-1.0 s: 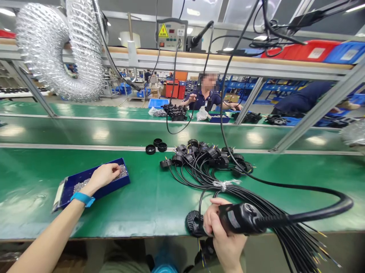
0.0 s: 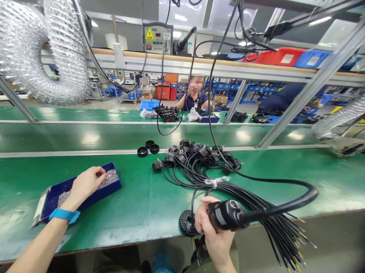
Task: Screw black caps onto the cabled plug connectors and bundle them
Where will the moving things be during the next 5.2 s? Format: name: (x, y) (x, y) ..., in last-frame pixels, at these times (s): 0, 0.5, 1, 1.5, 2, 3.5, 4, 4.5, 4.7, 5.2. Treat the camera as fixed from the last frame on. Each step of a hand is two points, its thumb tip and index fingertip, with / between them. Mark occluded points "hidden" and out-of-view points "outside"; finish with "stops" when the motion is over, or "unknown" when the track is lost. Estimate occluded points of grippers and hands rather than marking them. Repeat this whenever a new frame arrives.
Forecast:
black electric screwdriver: (221, 216) (219, 217) (217, 216) (218, 216) (231, 221) (214, 212) (210, 212) (206, 211) stops
ribbed black cap with attached cable: (188, 222) (188, 222) (188, 222) (188, 222) (188, 222) (185, 226) (183, 225) (184, 224) (184, 230) (185, 227)
left hand: (106, 173)/(104, 176) (172, 225)/(172, 229) (187, 241)/(193, 242) (188, 236)/(194, 236) (188, 233)/(194, 233) (190, 230)/(189, 229) (188, 232)/(191, 225) (191, 231)/(192, 226) (191, 229)/(192, 227) (195, 228)/(194, 226)

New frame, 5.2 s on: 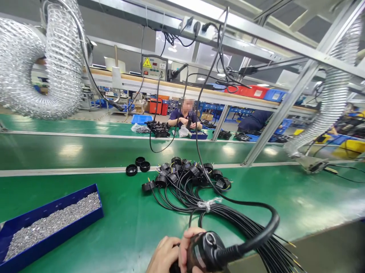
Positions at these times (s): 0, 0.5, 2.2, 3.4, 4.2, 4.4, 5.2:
black electric screwdriver: (201, 247) (203, 248) outside outside outside outside (209, 261)
ribbed black cap with attached cable: (176, 266) (176, 259) (179, 265) (179, 265) (179, 265) (179, 265) (176, 260)
left hand: (187, 264)/(186, 262) (185, 266)/(185, 263) (83, 201)/(81, 206) outside outside outside outside

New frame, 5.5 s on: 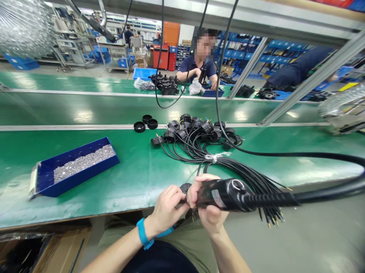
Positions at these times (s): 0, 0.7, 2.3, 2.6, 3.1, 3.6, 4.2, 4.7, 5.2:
black electric screwdriver: (219, 196) (220, 195) (215, 189) (207, 192) (244, 214) (295, 244) (272, 228) (275, 224) (289, 238)
left hand: (188, 202)/(185, 204) (188, 200)/(187, 202) (192, 199)/(188, 176) (191, 198)/(189, 178) (196, 210)/(189, 178) (108, 148)/(106, 150) (104, 150)/(104, 155) unknown
right hand: (212, 210)/(198, 180) (213, 211)/(201, 180) (202, 195)/(196, 181) (192, 198)/(192, 184) unknown

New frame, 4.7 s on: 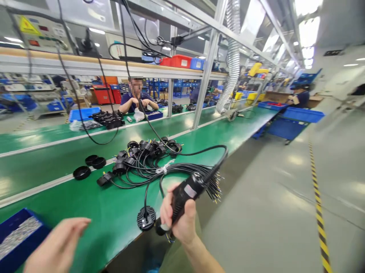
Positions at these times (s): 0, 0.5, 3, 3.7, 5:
black electric screwdriver: (181, 199) (176, 204) hidden (187, 211) (183, 205)
right hand: (192, 200)/(171, 193) (183, 213)/(158, 196) unknown

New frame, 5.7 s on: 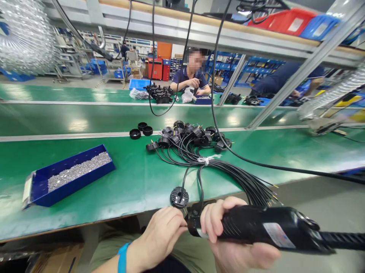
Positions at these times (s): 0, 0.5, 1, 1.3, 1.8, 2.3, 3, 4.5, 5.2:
black electric screwdriver: (254, 227) (232, 211) (215, 198) (214, 194) (203, 189) (198, 180) (299, 259) (202, 220) hidden
black power cable with stripped wires: (201, 188) hidden hidden hidden hidden hidden hidden (196, 209) (207, 203)
left hand: (184, 227)/(186, 230) (184, 206)/(186, 206) (186, 209)/(187, 202) (186, 207)/(185, 206) (183, 209)/(178, 176) (184, 209)/(178, 176) (176, 202)/(180, 185) (194, 218)/(197, 214) (195, 231)/(200, 210)
right hand: (285, 258)/(228, 206) (241, 234)/(209, 192) (215, 210)/(200, 185) (215, 207)/(199, 183) (198, 201)/(191, 180) (189, 185)/(186, 180) (317, 270)/(273, 225) (193, 208)/(192, 205) unknown

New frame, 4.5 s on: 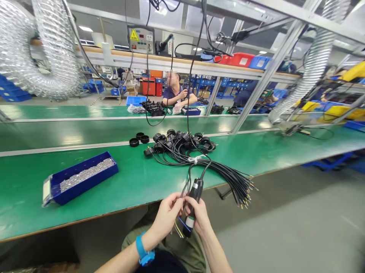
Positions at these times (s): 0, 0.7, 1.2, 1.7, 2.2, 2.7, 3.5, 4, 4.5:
black electric screwdriver: (193, 205) hidden hidden hidden (200, 175) (189, 182) (187, 189) (183, 193) (181, 191)
ribbed black round cap: (134, 142) (134, 142) (136, 141) (154, 172) (165, 187) (166, 180) (166, 180) (166, 185) (167, 187)
black power cable with stripped wires: (186, 191) (193, 187) (190, 182) (187, 177) (185, 172) (179, 185) (172, 173) (173, 173) (174, 179)
left hand: (185, 198)/(188, 198) (187, 209)/(190, 195) (136, 145)/(133, 144) (154, 163)/(157, 162) (168, 198)/(164, 181) (177, 193)/(181, 206) (164, 181)/(161, 185) (162, 176)/(160, 180) (163, 181)/(162, 184)

